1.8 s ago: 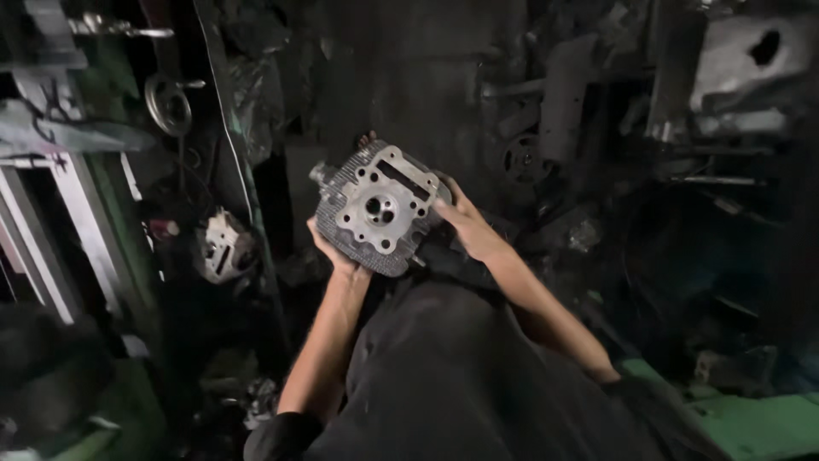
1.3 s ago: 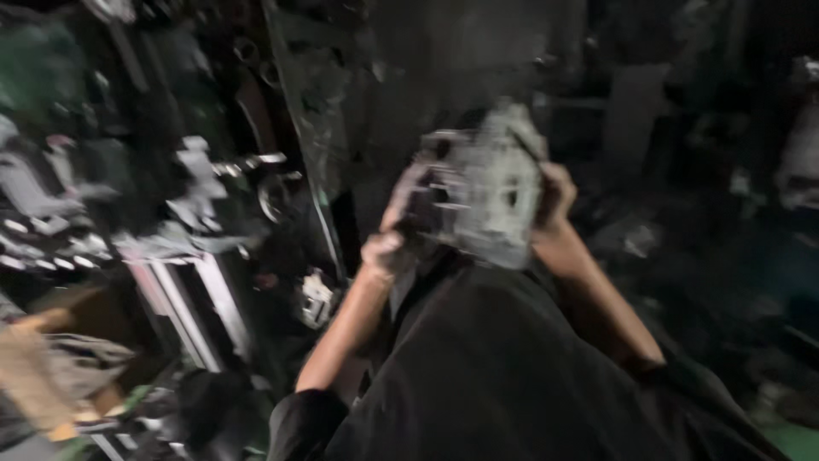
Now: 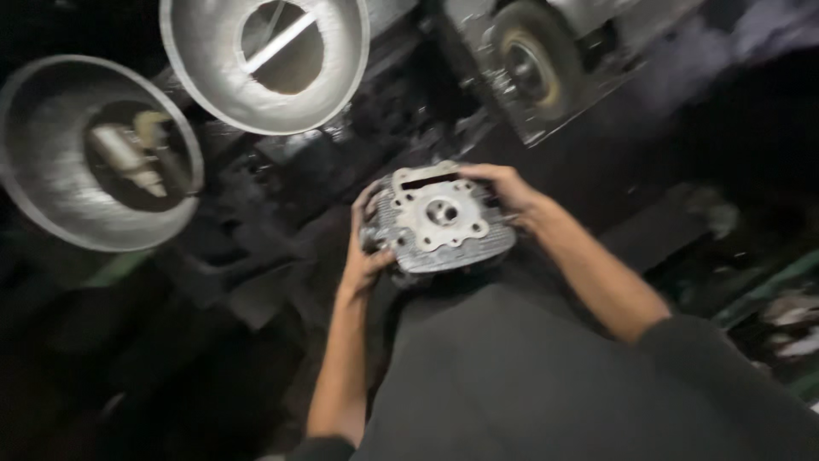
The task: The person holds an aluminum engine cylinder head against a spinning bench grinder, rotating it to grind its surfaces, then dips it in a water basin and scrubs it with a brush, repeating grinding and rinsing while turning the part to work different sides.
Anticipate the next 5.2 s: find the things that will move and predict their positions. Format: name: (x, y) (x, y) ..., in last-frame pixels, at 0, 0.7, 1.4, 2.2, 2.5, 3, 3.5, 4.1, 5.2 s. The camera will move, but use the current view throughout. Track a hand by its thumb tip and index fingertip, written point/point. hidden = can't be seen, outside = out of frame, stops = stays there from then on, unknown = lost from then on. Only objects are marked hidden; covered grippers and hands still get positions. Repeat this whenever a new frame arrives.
finned aluminum cylinder head: (439, 224) (491, 190) (519, 148) (505, 145) (520, 161) (507, 158) (546, 175) (505, 164) (491, 141)
left hand: (396, 256)/(378, 183) (461, 230)/(443, 142) (506, 137)/(501, 109) (478, 126)/(479, 106) (495, 154)/(497, 100) (488, 166)/(463, 106) (527, 168)/(498, 123) (491, 187)/(452, 121) (466, 142)/(440, 112)
right hand: (467, 171)/(448, 180) (540, 150)/(519, 156) (568, 128)/(541, 125) (564, 128)/(535, 126) (576, 136)/(548, 133) (559, 132)/(530, 128) (586, 152)/(548, 142) (563, 121)/(530, 116) (560, 108)/(515, 97)

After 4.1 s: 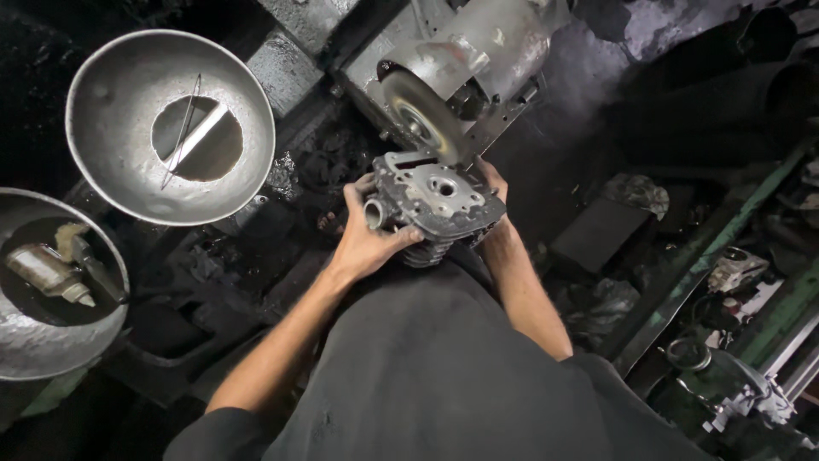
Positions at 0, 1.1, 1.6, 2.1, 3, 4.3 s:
finned aluminum cylinder head: (435, 207) (419, 187) (469, 195) (411, 184) (458, 198) (423, 193)
left hand: (422, 234)/(376, 177) (394, 193)/(366, 169) (439, 183)/(416, 158) (380, 180)/(353, 162) (431, 184)/(405, 168) (398, 195)/(364, 173)
right hand: (481, 159)/(450, 159) (475, 149)/(434, 144) (514, 170)/(471, 172) (463, 152)/(423, 152) (504, 178)/(466, 177) (475, 170)/(449, 168)

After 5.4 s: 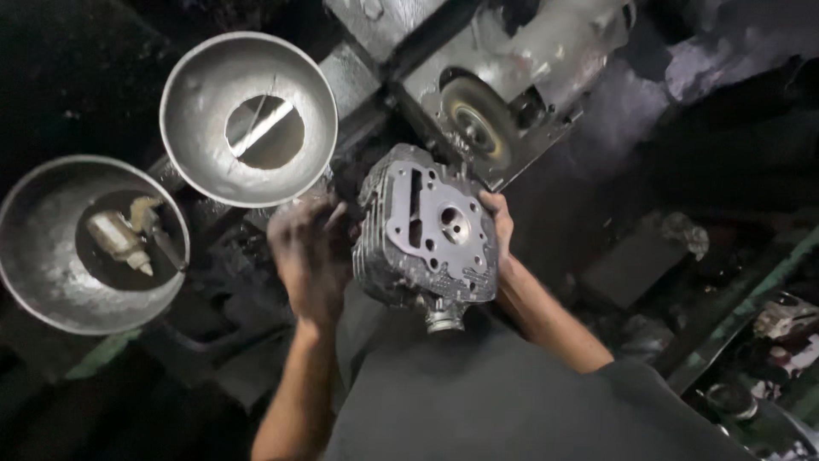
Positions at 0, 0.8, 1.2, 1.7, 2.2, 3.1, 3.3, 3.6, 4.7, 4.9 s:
finned aluminum cylinder head: (426, 234) (465, 215) (470, 200) (480, 199) (537, 281) (495, 235) (478, 220) (485, 219) (504, 226) (525, 214)
left hand: (326, 232)/(327, 208) (430, 219)/(411, 178) (462, 199)/(419, 173) (476, 197)/(432, 175) (493, 297)/(511, 209) (478, 218)/(461, 201) (461, 199)/(435, 182) (472, 187)/(439, 178) (466, 221)/(453, 204) (478, 214)/(467, 198)
right hand: (482, 192)/(436, 194) (524, 177)/(487, 175) (516, 161)/(486, 164) (527, 169)/(496, 173) (564, 251)/(533, 240) (526, 239)/(542, 210) (514, 212)/(518, 198) (521, 205)/(520, 197) (540, 179)/(517, 180) (555, 162)/(536, 171)

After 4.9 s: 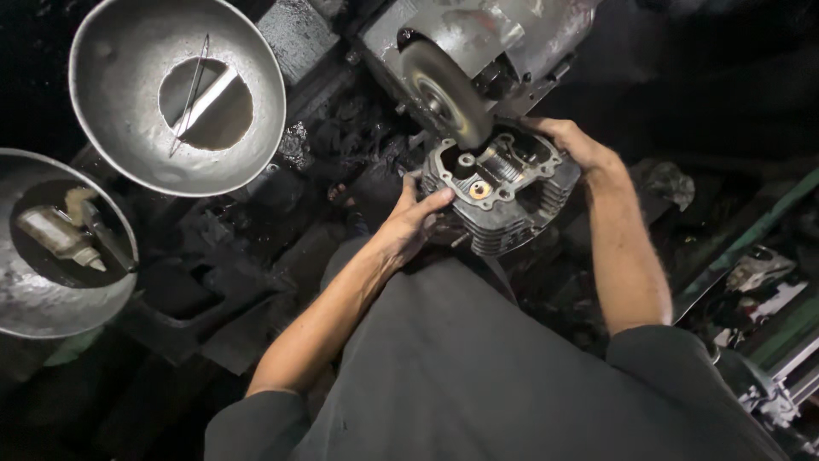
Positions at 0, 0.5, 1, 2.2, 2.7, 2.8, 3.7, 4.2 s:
finned aluminum cylinder head: (499, 186) (501, 176) (454, 193) (417, 174) (467, 191) (475, 194) (493, 237) (469, 223)
left hand: (445, 192)/(436, 170) (446, 184)/(440, 164) (405, 197)/(390, 177) (402, 188)/(360, 159) (443, 181)/(419, 156) (447, 184)/(427, 157) (436, 212)/(466, 174) (430, 246)/(427, 193)
right hand: (534, 124)/(514, 133) (538, 109)/(517, 126) (492, 140)/(474, 142) (449, 114)/(430, 116) (514, 164)/(500, 168) (526, 165)/(515, 171) (580, 208)/(558, 192) (518, 204)/(492, 181)

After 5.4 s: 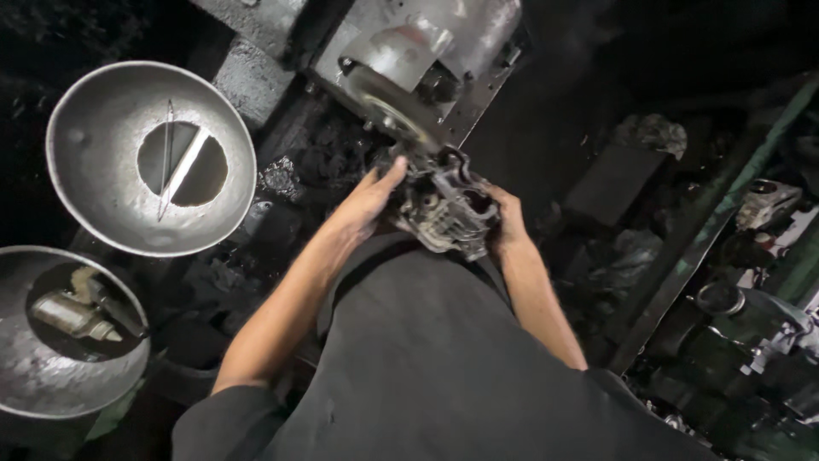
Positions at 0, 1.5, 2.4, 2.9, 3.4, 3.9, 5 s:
finned aluminum cylinder head: (445, 202) (415, 204) (537, 208) (476, 222) (407, 202) (440, 189) (443, 187)
left hand: (401, 157)/(418, 162) (352, 184)/(373, 180) (469, 183)/(498, 194) (402, 195)/(435, 190) (370, 222)/(352, 176) (399, 167)/(402, 155) (402, 172)/(403, 160)
right hand: (485, 185)/(462, 173) (462, 177)/(438, 172) (578, 283)/(626, 262) (498, 161)/(467, 161) (446, 153)/(423, 157) (482, 158)/(455, 156) (484, 161)/(456, 159)

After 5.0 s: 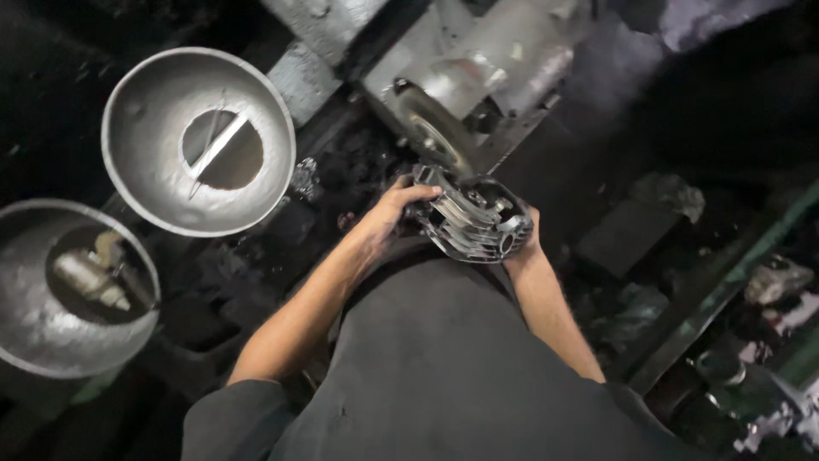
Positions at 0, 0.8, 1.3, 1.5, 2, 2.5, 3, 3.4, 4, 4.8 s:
finned aluminum cylinder head: (467, 214) (537, 318) (470, 243) (443, 227) (485, 230) (548, 298) (490, 289) (472, 321) (529, 340) (613, 457)
left hand: (433, 193)/(433, 182) (516, 230)/(538, 256) (414, 212)/(439, 207) (420, 238)/(399, 198) (474, 227)/(453, 191) (484, 310)/(523, 238) (424, 347)/(469, 243) (400, 347)/(429, 249) (524, 314)/(533, 275) (630, 356)/(626, 340)
right hand: (510, 195)/(483, 188) (633, 293)/(615, 257) (491, 222)/(475, 196) (460, 209)/(442, 192) (514, 217)/(491, 205) (598, 321)/(628, 267) (509, 300)/(506, 262) (478, 316)/(474, 274) (556, 382)/(565, 333) outside

